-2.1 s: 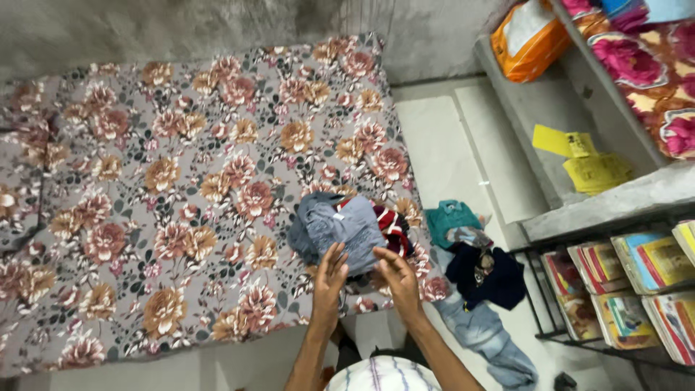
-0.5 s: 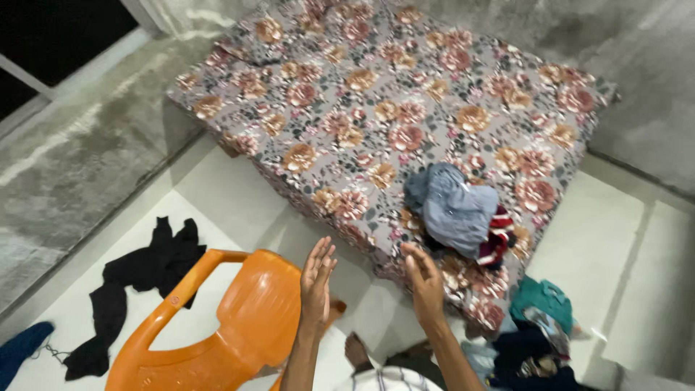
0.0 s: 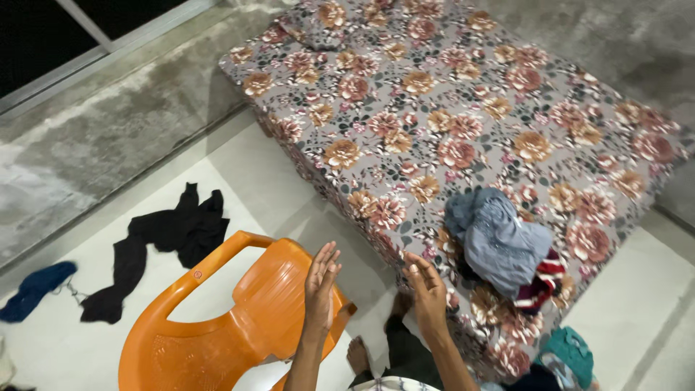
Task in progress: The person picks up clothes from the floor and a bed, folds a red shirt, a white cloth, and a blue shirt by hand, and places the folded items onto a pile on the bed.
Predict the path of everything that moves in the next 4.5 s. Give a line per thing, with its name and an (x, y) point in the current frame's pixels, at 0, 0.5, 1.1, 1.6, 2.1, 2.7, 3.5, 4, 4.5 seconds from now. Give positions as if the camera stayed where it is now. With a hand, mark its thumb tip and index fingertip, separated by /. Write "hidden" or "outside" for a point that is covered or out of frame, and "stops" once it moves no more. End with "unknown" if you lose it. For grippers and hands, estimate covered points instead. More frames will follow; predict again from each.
left hand: (332, 265)/(329, 246) (299, 193)/(292, 180) (252, 155)/(243, 151) (174, 126)/(168, 129) (130, 95)/(122, 103) (85, 99)/(71, 108) outside outside outside
right hand: (415, 270)/(409, 257) (386, 172)/(381, 165) (321, 127)/(315, 126) (246, 87)/(245, 89) (195, 47)/(192, 53) (134, 46)/(131, 53) outside outside outside

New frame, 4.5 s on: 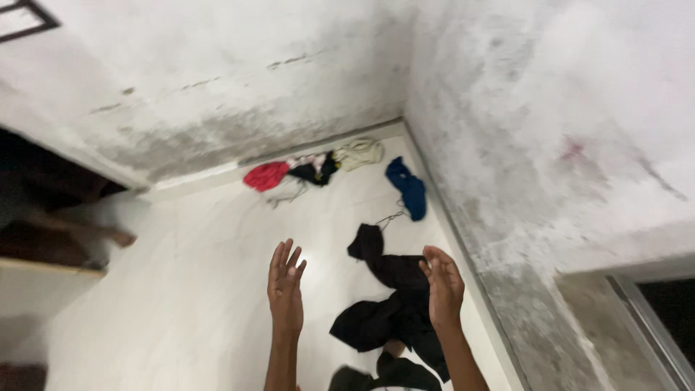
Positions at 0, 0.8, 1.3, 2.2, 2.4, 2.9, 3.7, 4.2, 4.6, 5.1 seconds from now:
red shirt with dark dots: (266, 175) (266, 175) (266, 175) (266, 175) (266, 175) (266, 175) (266, 175) (268, 181) (238, 172) (198, 147)
left hand: (294, 267)/(282, 244) (176, 213)/(169, 197) (115, 205)/(110, 191) (120, 160)/(109, 154) (131, 152)/(120, 147) (125, 142)/(118, 144) (173, 154)/(174, 158) (224, 183)/(229, 190) (203, 173)/(207, 183) (185, 143)/(178, 157)
right hand: (436, 261)/(431, 249) (302, 187)/(301, 179) (244, 173)/(244, 166) (244, 112)/(241, 106) (248, 103)/(245, 98) (222, 98)/(220, 96) (245, 150)/(248, 153) (268, 173)/(271, 174) (242, 155)/(244, 159) (202, 133)/(202, 139)

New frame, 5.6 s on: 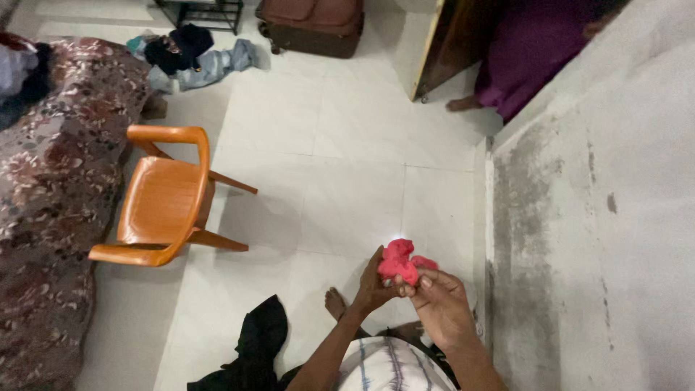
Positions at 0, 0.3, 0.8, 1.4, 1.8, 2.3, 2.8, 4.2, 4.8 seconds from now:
red shirt with dark dots: (402, 262) (314, 244) (268, 206) (270, 143) (233, 100) (189, 56) (161, 24) outside (0, 9)
left hand: (405, 284)/(383, 247) (331, 247)/(331, 241) (220, 190)/(228, 183) (207, 117)/(218, 105) (171, 82)/(179, 74) (128, 26)/(136, 20) outside outside outside
right hand: (427, 281)/(412, 273) (381, 228)/(363, 226) (328, 186)/(323, 185) (280, 100)/(269, 109) (238, 52)/(223, 63) (166, 2)/(155, 17) outside outside outside

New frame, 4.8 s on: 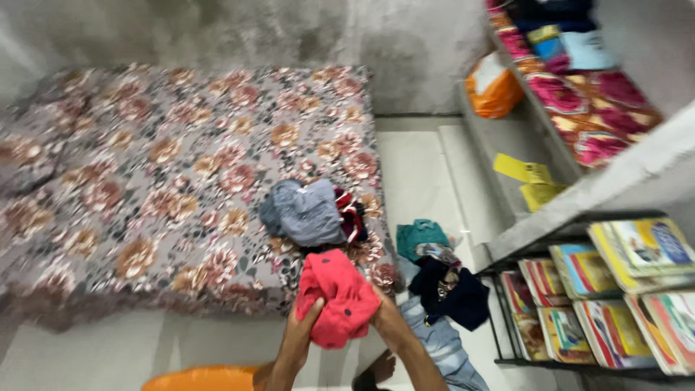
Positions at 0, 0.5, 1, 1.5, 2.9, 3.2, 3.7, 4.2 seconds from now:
red shirt with dark dots: (336, 296) (342, 285) (332, 232) (324, 201) stops
left hand: (319, 302)/(315, 285) (328, 276)/(323, 266) (307, 213)/(301, 205) (302, 190)/(298, 184) (300, 215)/(299, 201) (283, 229)/(283, 215) (305, 231)/(305, 213) (334, 248)/(328, 226)
right hand: (365, 294)/(355, 279) (374, 282)/(367, 264) (365, 223)/(361, 212) (356, 204)/(352, 201) (338, 212)/(333, 203) (326, 227)/(323, 217) (340, 233)/(341, 220) (365, 247)/(363, 230)

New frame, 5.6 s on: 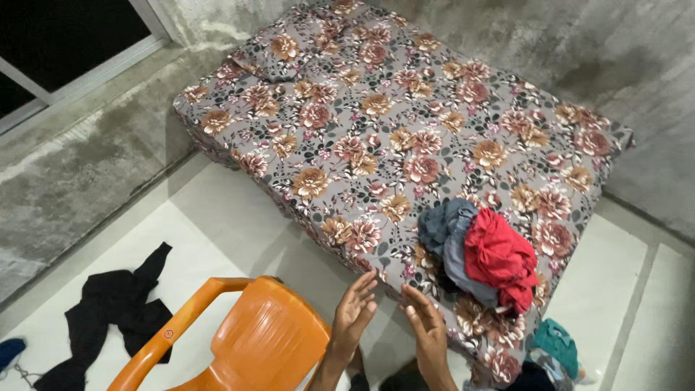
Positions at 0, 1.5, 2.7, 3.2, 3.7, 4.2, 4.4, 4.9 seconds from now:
left hand: (374, 303)/(369, 273) (248, 200)/(234, 193) (117, 175)/(105, 178) (77, 168)/(59, 178) (44, 176)/(28, 187) outside outside outside
right hand: (411, 309)/(408, 289) (313, 175)/(306, 168) (182, 131)/(181, 130) (144, 120)/(138, 120) (108, 123)/(102, 124) (5, 161)/outside outside outside

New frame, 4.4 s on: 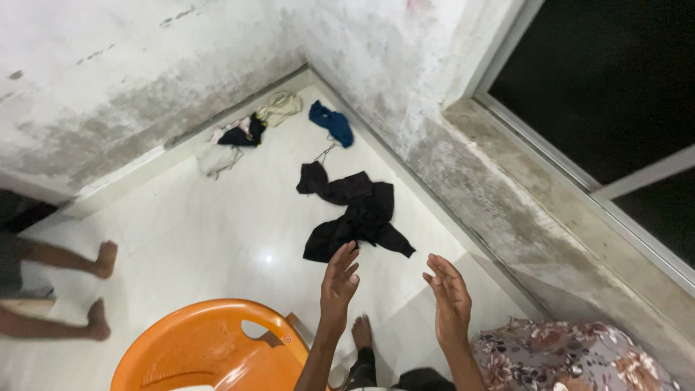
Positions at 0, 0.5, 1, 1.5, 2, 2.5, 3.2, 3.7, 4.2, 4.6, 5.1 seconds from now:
left hand: (357, 275)/(347, 246) (356, 227)/(339, 205) (359, 197)/(334, 180) (308, 187)/(286, 173) (222, 167)/(211, 154) (197, 148)/(186, 138) (168, 83)/(156, 78) (143, 56)/(137, 52) (117, 36)/(121, 32) (127, 17)/(131, 15) outside
right hand: (436, 279)/(437, 259) (423, 212)/(421, 196) (422, 171)/(415, 155) (375, 165)/(369, 153) (309, 150)/(308, 139) (278, 134)/(277, 125) (240, 73)/(238, 64) (207, 55)/(210, 48) (177, 44)/(185, 39) (188, 29)/(195, 25) outside

